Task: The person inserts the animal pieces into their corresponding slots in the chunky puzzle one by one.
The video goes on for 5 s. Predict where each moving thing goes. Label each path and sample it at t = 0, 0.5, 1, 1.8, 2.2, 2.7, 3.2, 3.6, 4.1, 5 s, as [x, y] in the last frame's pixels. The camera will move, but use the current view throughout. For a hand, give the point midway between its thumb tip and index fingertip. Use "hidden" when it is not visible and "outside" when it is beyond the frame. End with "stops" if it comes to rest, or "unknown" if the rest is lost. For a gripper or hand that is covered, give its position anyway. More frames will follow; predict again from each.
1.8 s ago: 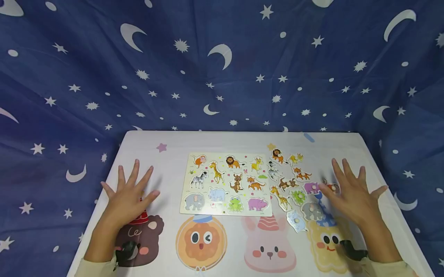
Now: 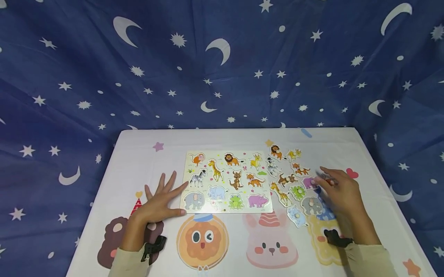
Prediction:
orange monkey puzzle piece: [329, 182] [329, 182] [328, 182] [329, 182] [329, 181] [310, 170] [273, 165] [244, 163] [217, 161] [197, 159]
right hand: [318, 173] [329, 181] [329, 182] [331, 182] [331, 181] [312, 171] [274, 165] [244, 163] [217, 162] [197, 158]

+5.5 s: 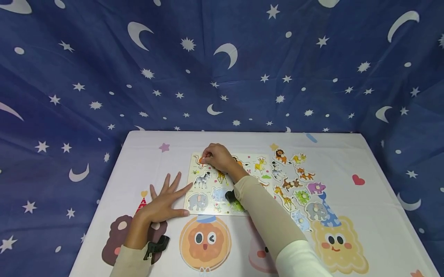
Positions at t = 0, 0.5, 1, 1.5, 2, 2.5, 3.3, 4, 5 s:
right hand: [202, 160] [201, 161] [201, 161] [212, 162] [245, 164] [274, 182] [284, 195] stops

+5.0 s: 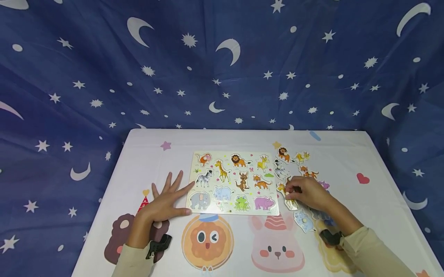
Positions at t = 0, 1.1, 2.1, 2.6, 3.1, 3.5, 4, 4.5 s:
giraffe puzzle piece: [287, 196] [270, 187] [242, 177] [229, 173] [224, 171] stops
right hand: [286, 196] [269, 186] [240, 176] [226, 173] [222, 171] stops

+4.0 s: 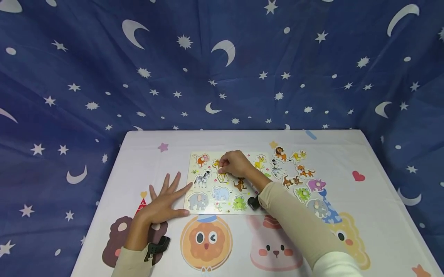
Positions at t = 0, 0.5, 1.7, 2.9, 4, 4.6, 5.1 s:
right hand: [219, 170] [218, 171] [223, 167] [279, 150] [281, 154] stops

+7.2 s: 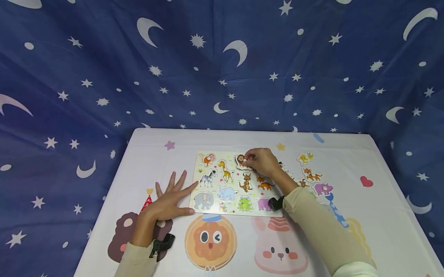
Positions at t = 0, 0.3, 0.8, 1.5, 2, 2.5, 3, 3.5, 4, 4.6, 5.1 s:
right hand: [242, 162] [241, 163] [240, 162] [241, 162] [242, 162] [256, 161] [283, 154] [305, 155] [306, 156] stops

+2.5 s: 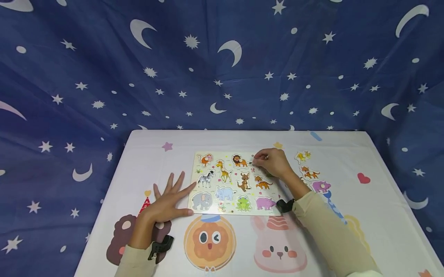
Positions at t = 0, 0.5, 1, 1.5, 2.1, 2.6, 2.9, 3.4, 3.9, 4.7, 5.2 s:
small yellow animal puzzle piece: [302, 156] [302, 156] [302, 156] [302, 156] [302, 156] [302, 156] [302, 157] [298, 160] [282, 164] [271, 165] [265, 165]
right hand: [253, 160] [280, 153] [302, 153] [303, 154] [302, 156] [303, 157] [303, 157] [299, 159] [284, 164] [272, 165] [265, 165]

